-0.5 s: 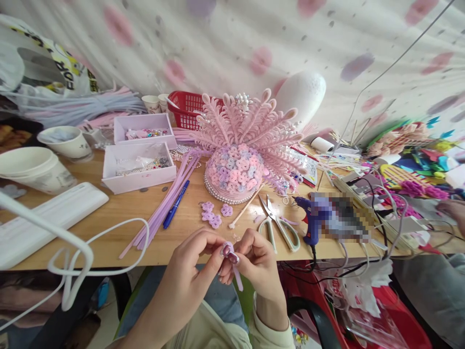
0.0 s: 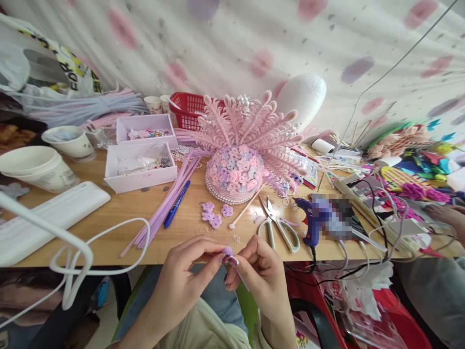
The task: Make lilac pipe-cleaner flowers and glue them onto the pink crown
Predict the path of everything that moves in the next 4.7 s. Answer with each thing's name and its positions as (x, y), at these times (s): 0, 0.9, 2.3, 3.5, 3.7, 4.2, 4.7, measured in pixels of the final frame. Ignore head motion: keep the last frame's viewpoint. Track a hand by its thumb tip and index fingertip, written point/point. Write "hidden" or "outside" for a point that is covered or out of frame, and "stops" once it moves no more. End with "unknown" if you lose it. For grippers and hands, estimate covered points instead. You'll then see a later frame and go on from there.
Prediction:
lilac pipe cleaner flower piece: (229, 255) (232, 276) (227, 263) (231, 270) (236, 262) (244, 261) (236, 253)
left hand: (221, 254)/(229, 256) (231, 267)/(240, 270) (231, 263)/(227, 263) (239, 272)/(229, 275) (245, 261)/(237, 268) (248, 260)/(237, 269) (236, 240)/(228, 252)
right hand: (231, 255)/(240, 267) (227, 280)/(235, 259) (231, 261)/(231, 278) (234, 255)/(229, 284) (239, 238)/(235, 276) (248, 232)/(241, 269) (246, 235)/(239, 274)

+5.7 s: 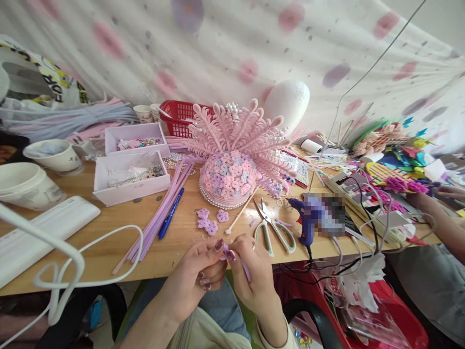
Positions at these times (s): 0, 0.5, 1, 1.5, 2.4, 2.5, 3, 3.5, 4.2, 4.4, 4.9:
lilac pipe cleaner flower piece: (226, 251) (224, 262) (220, 258) (226, 244) (227, 240) (224, 243) (220, 255) (221, 241) (223, 243) (222, 243) (223, 247)
left hand: (227, 243)/(214, 265) (227, 260)/(218, 270) (228, 247)/(217, 267) (224, 241)/(223, 249) (215, 235)/(221, 241) (215, 236)/(221, 242) (215, 245)/(215, 261) (212, 242)/(226, 237) (209, 247)/(225, 238) (209, 246)/(222, 238) (212, 250)/(225, 244)
right hand: (230, 250)/(226, 266) (230, 249)/(223, 269) (228, 256)/(220, 268) (227, 238)/(231, 256) (235, 246)/(235, 229) (228, 253)/(225, 236) (235, 257)/(217, 264) (227, 250)/(221, 236) (229, 251)/(218, 246) (229, 251)/(220, 246) (225, 253)/(214, 233)

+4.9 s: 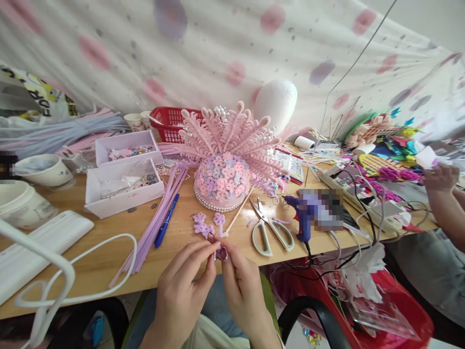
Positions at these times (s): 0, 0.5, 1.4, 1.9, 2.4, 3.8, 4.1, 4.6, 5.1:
lilac pipe cleaner flower piece: (219, 251) (216, 243) (223, 240) (221, 242) (221, 247) (216, 247) (221, 249) (229, 260) (228, 252)
left hand: (208, 255)/(221, 248) (206, 256)/(214, 246) (219, 233)/(220, 249) (210, 245)/(221, 246) (208, 247)/(217, 247) (213, 256)/(215, 262) (220, 266)/(218, 277) (224, 261)/(221, 280) (225, 246)/(224, 265)
right hand: (222, 257)/(210, 237) (219, 253)/(206, 234) (228, 252)/(222, 227) (221, 254)/(217, 229) (221, 252)/(214, 238) (222, 249)/(211, 245) (220, 248)/(222, 260) (236, 252)/(228, 261) (235, 241)/(229, 251)

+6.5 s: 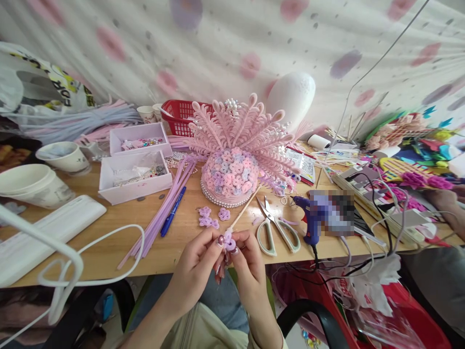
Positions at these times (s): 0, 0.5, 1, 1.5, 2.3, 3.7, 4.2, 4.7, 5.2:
lilac pipe cleaner flower piece: (229, 241) (216, 247) (214, 239) (222, 236) (206, 243) (224, 242) (222, 242) (222, 247) (219, 252)
left hand: (228, 237)/(223, 257) (217, 240)/(206, 257) (215, 239)/(218, 239) (228, 236)/(226, 248) (209, 238)/(208, 255) (220, 246)/(220, 250) (218, 249)/(220, 252) (219, 256)/(219, 260) (214, 255)/(210, 278)
right hand: (234, 244)/(228, 246) (219, 257)/(214, 263) (219, 246)/(212, 253) (220, 249)/(218, 249) (204, 256)/(211, 261) (231, 236)/(228, 261) (228, 239)/(227, 263) (228, 243)/(224, 266) (225, 254)/(226, 279)

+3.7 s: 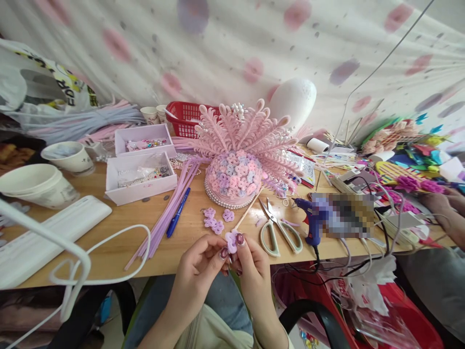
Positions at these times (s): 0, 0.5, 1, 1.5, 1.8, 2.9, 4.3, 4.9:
lilac pipe cleaner flower piece: (232, 242) (229, 243) (230, 247) (227, 253) (223, 248) (222, 247) (224, 261) (231, 264)
left hand: (228, 247)/(228, 250) (226, 250)/(227, 253) (227, 256)/(227, 260) (222, 256)/(219, 278) (220, 252)/(214, 277) (223, 250)/(214, 272) (225, 265)/(217, 273) (229, 269)/(224, 279)
right hand: (240, 237)/(235, 261) (237, 240)/(234, 263) (236, 243)/(231, 267) (233, 254)/(233, 280) (230, 261)/(221, 270) (225, 260)/(217, 266) (226, 268)/(225, 286) (234, 248)/(232, 263)

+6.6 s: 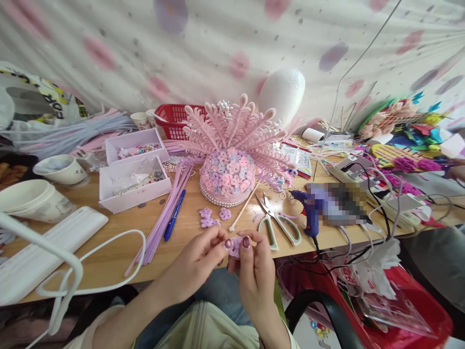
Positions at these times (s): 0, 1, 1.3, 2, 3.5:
lilac pipe cleaner flower piece: (235, 246) (237, 250) (233, 252) (229, 252) (228, 255)
left hand: (233, 241)/(228, 255) (226, 252)/(232, 253) (231, 251)/(228, 266) (237, 251)/(231, 266) (226, 243)/(226, 257)
right hand: (243, 242)/(234, 240) (245, 238)/(240, 251) (236, 251)/(232, 255) (239, 244)/(228, 244) (235, 244)/(227, 268)

